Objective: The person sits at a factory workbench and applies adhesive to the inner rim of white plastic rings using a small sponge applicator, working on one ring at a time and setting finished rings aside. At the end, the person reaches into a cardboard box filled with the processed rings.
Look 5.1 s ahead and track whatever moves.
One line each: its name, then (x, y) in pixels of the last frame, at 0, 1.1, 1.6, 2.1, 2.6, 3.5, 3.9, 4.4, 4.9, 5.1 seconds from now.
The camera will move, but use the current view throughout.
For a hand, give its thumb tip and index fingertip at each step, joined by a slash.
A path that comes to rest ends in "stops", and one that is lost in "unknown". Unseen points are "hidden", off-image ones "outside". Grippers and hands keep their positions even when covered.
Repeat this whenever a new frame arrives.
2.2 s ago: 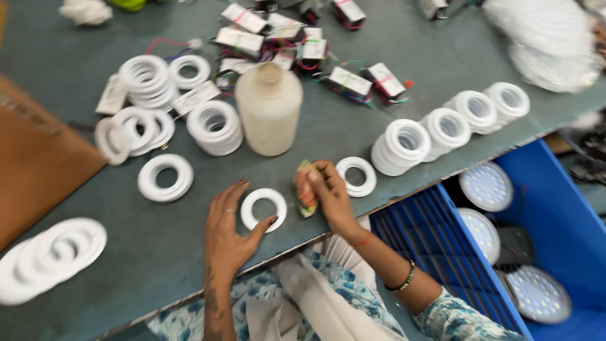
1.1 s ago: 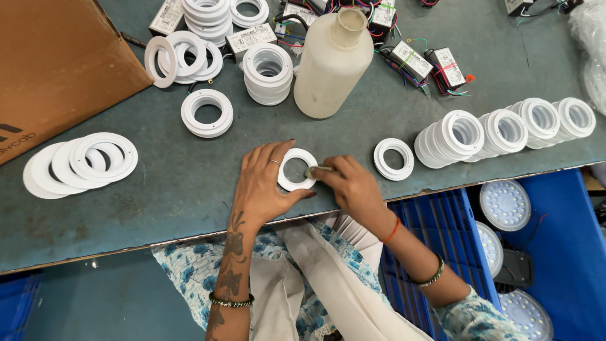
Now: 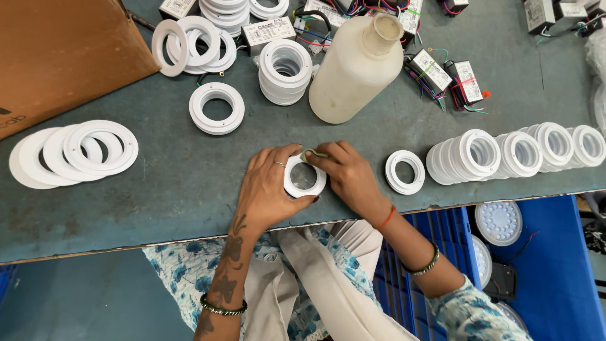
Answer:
small yellow-green sponge applicator: (313, 154) (318, 157) (331, 172) (331, 176) (332, 180) (328, 175) (311, 150) (321, 155) (348, 155) (347, 157)
right hand: (327, 171)/(307, 155) (326, 169)/(310, 156) (341, 189)/(321, 171) (341, 191)/(323, 175) (347, 197)/(325, 178) (347, 194)/(320, 174) (319, 166)/(305, 153) (329, 170)/(310, 157) (348, 149)/(339, 141) (354, 147)/(342, 142)

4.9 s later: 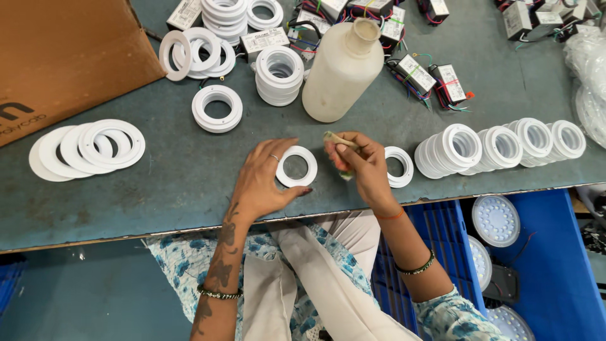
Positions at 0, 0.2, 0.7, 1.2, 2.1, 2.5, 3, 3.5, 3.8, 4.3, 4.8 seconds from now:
small yellow-green sponge applicator: (339, 152) (337, 153) (344, 150) (306, 166) (315, 145) stops
white plastic ring: (296, 168) (295, 167) (292, 169) (291, 172) (276, 164) (232, 142) (230, 131) (226, 103) (246, 124) (267, 147) (251, 132)
left hand: (305, 190)/(294, 139) (303, 188)/(296, 141) (293, 188)/(290, 147) (304, 192)/(286, 139) (292, 181)/(263, 123) (262, 160)/(178, 78) (263, 150)/(173, 68) (245, 126)/(192, 61) (263, 143)/(219, 82) (279, 165)/(261, 119) (271, 146)/(230, 100)
right hand: (339, 145)/(330, 138) (344, 143)/(332, 139) (341, 152)/(337, 149) (318, 173)/(305, 165) (324, 151)/(313, 140) stops

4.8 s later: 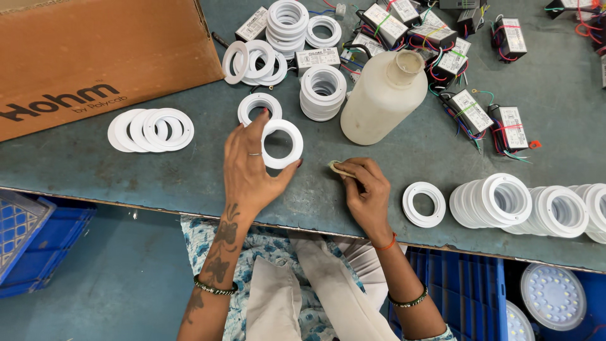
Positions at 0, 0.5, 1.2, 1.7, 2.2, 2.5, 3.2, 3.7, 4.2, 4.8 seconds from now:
small yellow-green sponge applicator: (340, 170) (339, 169) (341, 166) (345, 164) (350, 162) (351, 163) (356, 167) stops
white plastic ring: (279, 144) (229, 99) (265, 106) stops
white plastic ring: (169, 129) (169, 129) (169, 129) (169, 129) (176, 122) (252, 163) (306, 184) (305, 184) (301, 177) (307, 194)
left hand: (297, 160)/(264, 112) (256, 110)/(194, 63) (284, 121)/(242, 67) (203, 142)/(155, 95) (206, 128)/(162, 87) (230, 155)/(252, 131) (307, 172)/(306, 159) (285, 163)/(295, 152) (291, 175)/(290, 148) (318, 218)/(307, 169)
right hand: (345, 174)/(338, 164) (347, 174)/(338, 163) (346, 172)/(340, 162) (348, 169)/(341, 158) (351, 166)/(346, 156) (353, 166)/(348, 156) (354, 169)/(350, 162) stops

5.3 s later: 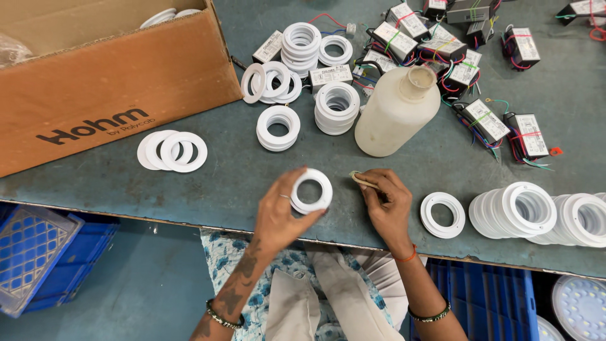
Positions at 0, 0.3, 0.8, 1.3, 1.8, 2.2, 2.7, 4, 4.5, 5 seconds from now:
small yellow-green sponge applicator: (363, 181) (363, 180) (365, 177) (368, 174) (358, 185) (321, 197) (358, 199) stops
white plastic ring: (310, 191) (285, 125) stops
white plastic ring: (184, 152) (184, 152) (184, 152) (184, 148) (302, 199) (302, 199) (302, 199) (285, 131) (278, 90) (291, 102)
left hand: (322, 209)/(304, 168) (299, 139)/(270, 89) (256, 128)/(223, 92) (213, 153)/(150, 116) (323, 218)/(294, 164) (318, 221)/(292, 164) (320, 219)/(295, 166) (306, 148)/(268, 98) (299, 100)/(273, 69) (307, 120)/(282, 110)
right hand: (364, 183)/(358, 173) (363, 182)/(359, 173) (366, 180)/(362, 171) (367, 177)/(362, 168) (361, 192)/(355, 181) (337, 206)/(321, 193) (362, 205)/(354, 196) (354, 199)/(346, 193) stops

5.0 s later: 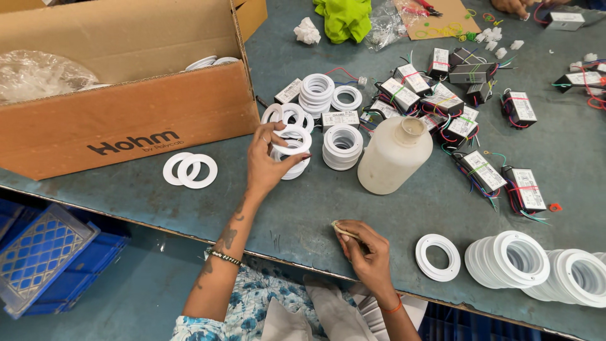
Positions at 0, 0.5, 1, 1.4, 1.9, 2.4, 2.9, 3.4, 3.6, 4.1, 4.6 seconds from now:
small yellow-green sponge applicator: (344, 230) (344, 230) (344, 229) (343, 230) (346, 229) (343, 229) (363, 232) (351, 231) (335, 236) (332, 217) (339, 228)
white plastic ring: (292, 139) (290, 148) (292, 149) (289, 152) (283, 154) stops
white plastic ring: (197, 170) (197, 170) (197, 170) (197, 170) (197, 170) (202, 171) (319, 229) stops
left hand: (306, 156)/(284, 145) (304, 167)/(284, 154) (311, 164)/(287, 130) (312, 168)/(283, 128) (236, 160)/(200, 138) (219, 175)/(174, 152) (330, 252)/(322, 199) (324, 253)/(310, 194) (324, 257)/(309, 196) (324, 255)/(314, 200) (324, 254)/(315, 204)
right hand: (344, 234)/(337, 227) (344, 233)/(338, 226) (344, 233)/(337, 225) (344, 233)/(337, 225) (345, 232)/(339, 224) (345, 233)/(338, 225) (360, 232)/(358, 224) (354, 237)/(351, 227) (347, 247)/(336, 234) (345, 228)/(332, 215) (348, 244)/(331, 225)

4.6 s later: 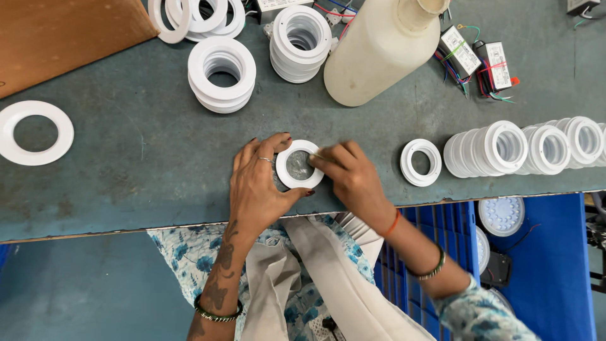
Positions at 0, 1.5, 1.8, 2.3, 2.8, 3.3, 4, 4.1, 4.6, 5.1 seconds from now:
small yellow-green sponge applicator: (320, 157) (320, 156) (320, 193) (354, 172) (307, 154) (322, 176) (307, 153) (311, 155) (317, 177) (298, 156)
white plastic ring: (300, 165) (299, 168) (300, 168) (300, 176) (298, 174) (299, 173) (297, 178) (293, 175) stops
left hand: (309, 191)/(286, 137) (308, 193)/(283, 142) (305, 192)/(284, 142) (316, 205)/(277, 137) (312, 203)/(290, 149) (310, 198)/(289, 150) (301, 203)/(287, 134) (295, 201)/(295, 141) (305, 205)/(284, 145) (304, 206)/(270, 128)
right hand: (333, 172)/(312, 157) (333, 174)/(313, 154) (338, 208)/(314, 191) (361, 183)/(344, 171) (321, 169)/(302, 155) (344, 192)/(318, 176) (321, 168)/(301, 156) (325, 173)/(304, 157) (335, 192)/(311, 177) (318, 170)/(296, 160)

